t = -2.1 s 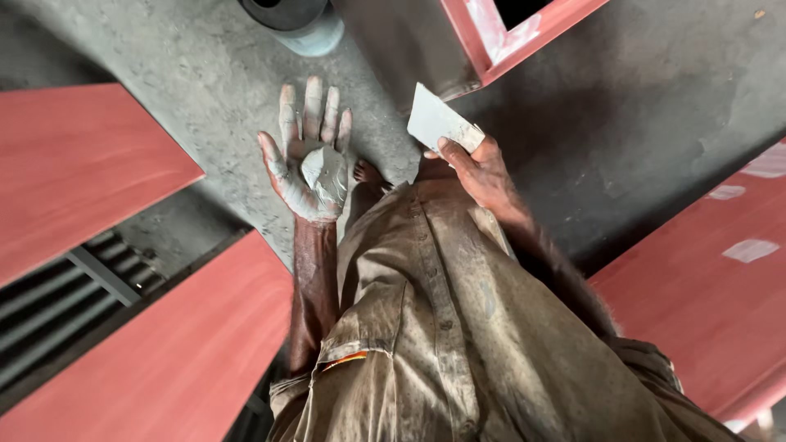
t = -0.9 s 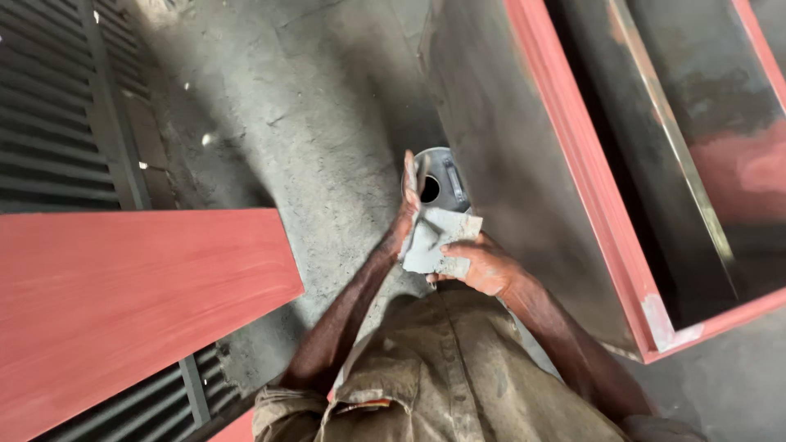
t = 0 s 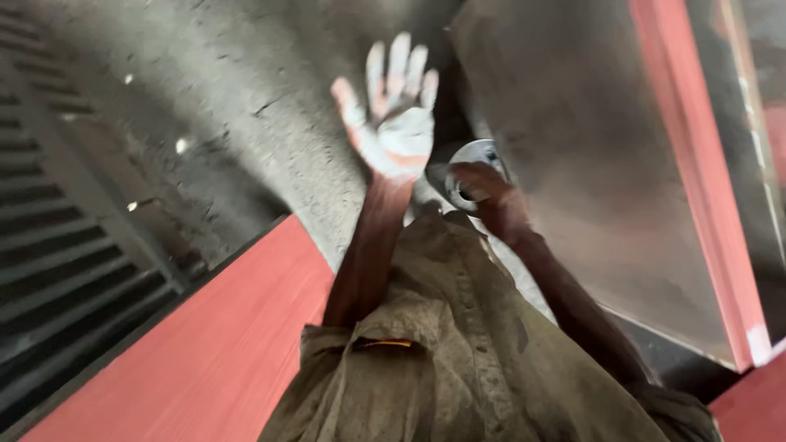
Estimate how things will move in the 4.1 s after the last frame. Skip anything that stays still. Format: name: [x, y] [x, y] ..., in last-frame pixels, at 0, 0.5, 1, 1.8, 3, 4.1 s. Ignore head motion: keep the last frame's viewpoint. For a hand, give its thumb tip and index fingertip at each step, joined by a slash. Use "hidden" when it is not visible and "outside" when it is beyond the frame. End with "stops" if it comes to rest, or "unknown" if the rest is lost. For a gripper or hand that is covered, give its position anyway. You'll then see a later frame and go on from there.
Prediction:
flat rectangular putty scraper: [452, 187] [466, 110] outside outside outside outside
lump of grey putty: [407, 133] [407, 79] [398, 71] [417, 144] [467, 116] hidden
left hand: [340, 96]/[379, 57] outside [369, 10]/[368, 8] [378, 112]/[381, 93] [430, 92]/[416, 83] unknown
right hand: [475, 188]/[455, 168] [461, 135]/[451, 118] outside outside outside outside

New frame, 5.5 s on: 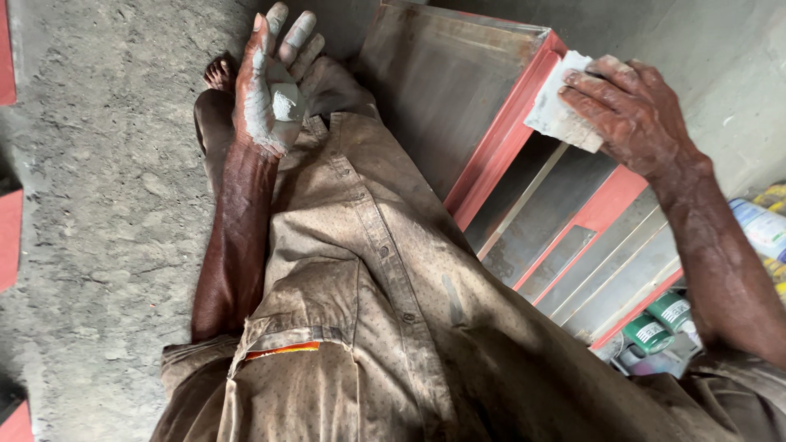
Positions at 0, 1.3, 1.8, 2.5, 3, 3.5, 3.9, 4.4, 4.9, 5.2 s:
flat rectangular putty scraper: [571, 102] [580, 109] [583, 118] [573, 109] [572, 97] [581, 113] [577, 101] [572, 94] [615, 111] [542, 88]
lump of grey putty: [285, 102] [288, 101] [292, 100] [283, 98] [280, 97] [282, 99] [294, 97] [282, 99] [293, 97] [313, 76]
left hand: [250, 32]/[279, 6] [251, 31]/outside [255, 28]/outside [243, 29]/outside [236, 29]/outside [239, 33]/outside [257, 27]/outside [238, 34]/[267, 2] [251, 25]/outside outside
right hand: [601, 123]/[575, 97] [598, 123]/[585, 107] [604, 123]/[584, 105] [590, 113]/[575, 96] [589, 112]/[573, 87] [602, 118]/[579, 100] [599, 113]/[580, 90] [588, 104]/[572, 85] [652, 120]/[618, 95] [523, 115]/[530, 97]

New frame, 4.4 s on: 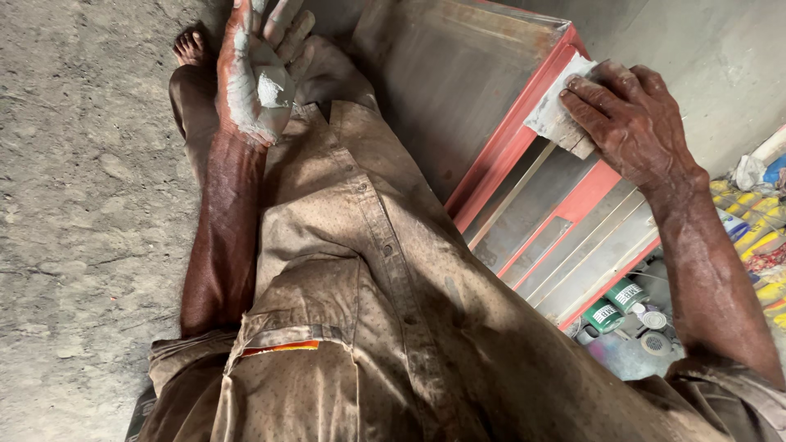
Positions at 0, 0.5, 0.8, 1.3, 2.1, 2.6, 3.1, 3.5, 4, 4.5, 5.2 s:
flat rectangular putty scraper: [569, 106] [607, 125] [541, 97] [392, 112] outside outside outside outside [446, 116] [437, 105] outside
lump of grey putty: [274, 87] [287, 86] [314, 67] [261, 42] outside outside outside outside outside outside outside
left hand: [231, 12]/outside [248, 4]/outside outside outside outside outside outside outside/[649, 5] outside/[592, 25] outside/[624, 16] outside/[571, 23]
right hand: [583, 116]/[569, 96] [639, 137]/[612, 110] [521, 122]/[528, 105] [378, 130]/[387, 110] outside outside outside outside [445, 99]/[442, 121] [439, 85]/[436, 95] outside

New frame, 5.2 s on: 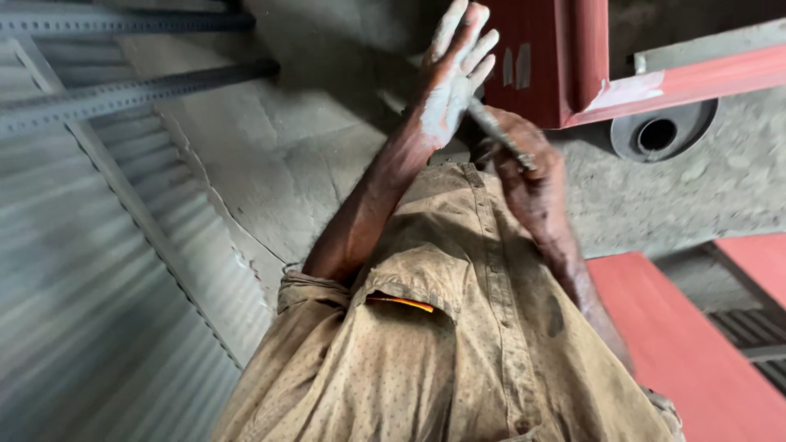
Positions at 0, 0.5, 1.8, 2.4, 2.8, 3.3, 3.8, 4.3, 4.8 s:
flat rectangular putty scraper: [497, 133] [679, 49] [594, 16] [581, 31] [580, 27] [567, 38] [571, 32] outside outside
lump of grey putty: [452, 104] [417, 143] [422, 199] [426, 198] [427, 194] [425, 198] [417, 203] stops
left hand: [465, 26]/outside [387, 93]/[387, 57] [380, 191]/[384, 158] [383, 191]/[384, 160] [383, 188]/[385, 153] [385, 199]/[387, 166] [378, 203]/[380, 171] [373, 200]/[380, 163] [372, 205]/[378, 169]
right hand: [494, 146]/[491, 125] [685, 87]/[689, 51] [620, 27]/[580, 25] [599, 45]/[562, 38] [626, 31]/[560, 30] [615, 30]/[541, 46] [630, 27]/[561, 43] outside outside

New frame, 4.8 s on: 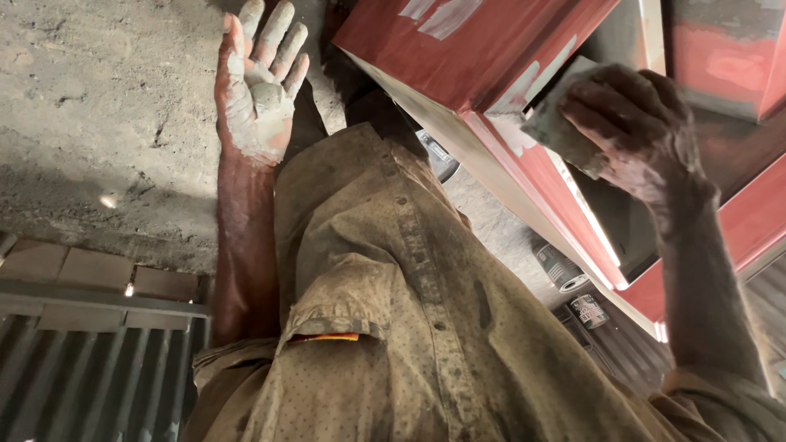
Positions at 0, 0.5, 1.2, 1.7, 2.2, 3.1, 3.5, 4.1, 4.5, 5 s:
flat rectangular putty scraper: [571, 115] [567, 103] [567, 109] [567, 103] [619, 116] [580, 125] [561, 121] [708, 114] [455, 201] [577, 220]
lump of grey putty: [271, 102] [278, 104] [284, 105] [279, 106] [340, 90] [339, 94] [318, 110] [346, 107] [420, 101] [397, 72]
left hand: [219, 42]/[255, 3] [228, 45]/[264, 10] [238, 49]/[270, 13] [231, 53]/[263, 20] [285, 15]/outside [272, 47]/[317, 39] [255, 65]/[297, 71] [288, 48]/outside outside outside
right hand: [558, 120]/[566, 98] [582, 132]/[565, 88] [602, 138]/[570, 89] [584, 131]/[564, 86] [623, 111]/[619, 80] [572, 133]/[574, 107] [581, 140]/[553, 104] [681, 132]/[676, 93] [475, 191]/[471, 171] [570, 219]/[574, 203]

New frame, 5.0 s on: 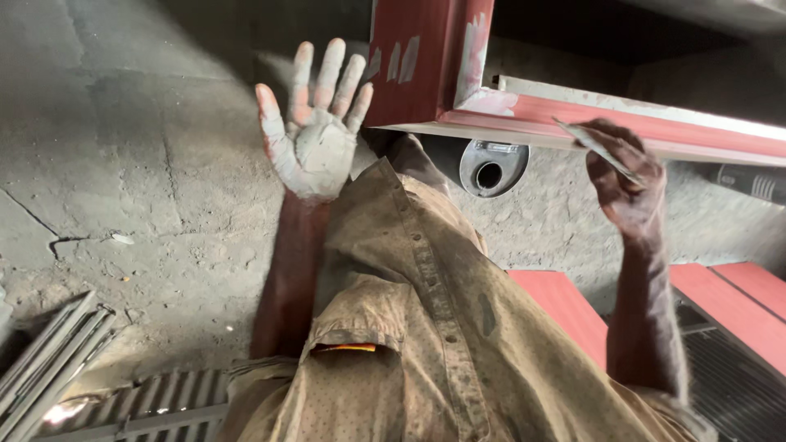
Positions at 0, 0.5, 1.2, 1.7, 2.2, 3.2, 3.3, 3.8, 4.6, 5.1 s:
flat rectangular putty scraper: [599, 151] [545, 116] [497, 157] [529, 140] [533, 131] [537, 150] [537, 129] [539, 115] [538, 119] [519, 153]
lump of grey putty: [324, 147] [316, 180] [429, 173] [323, 148] [301, 138] [354, 108] [344, 112] [312, 107] [316, 106] [302, 111]
left hand: [255, 92]/[305, 45] [240, 143]/[277, 86] [345, 124]/[403, 43] [248, 74]/[317, 29] [227, 58]/[298, 16] [311, 10]/outside [296, 16]/outside [249, 17]/outside [257, 16]/outside [243, 25]/outside
right hand: [591, 155]/[582, 137] [544, 122]/[529, 108] [512, 176]/[507, 164] [525, 150]/[538, 122] [535, 146]/[543, 116] [527, 152]/[548, 131] [537, 138]/[552, 115] [540, 134]/[552, 102] [540, 134]/[549, 107] [534, 154]/[523, 143]

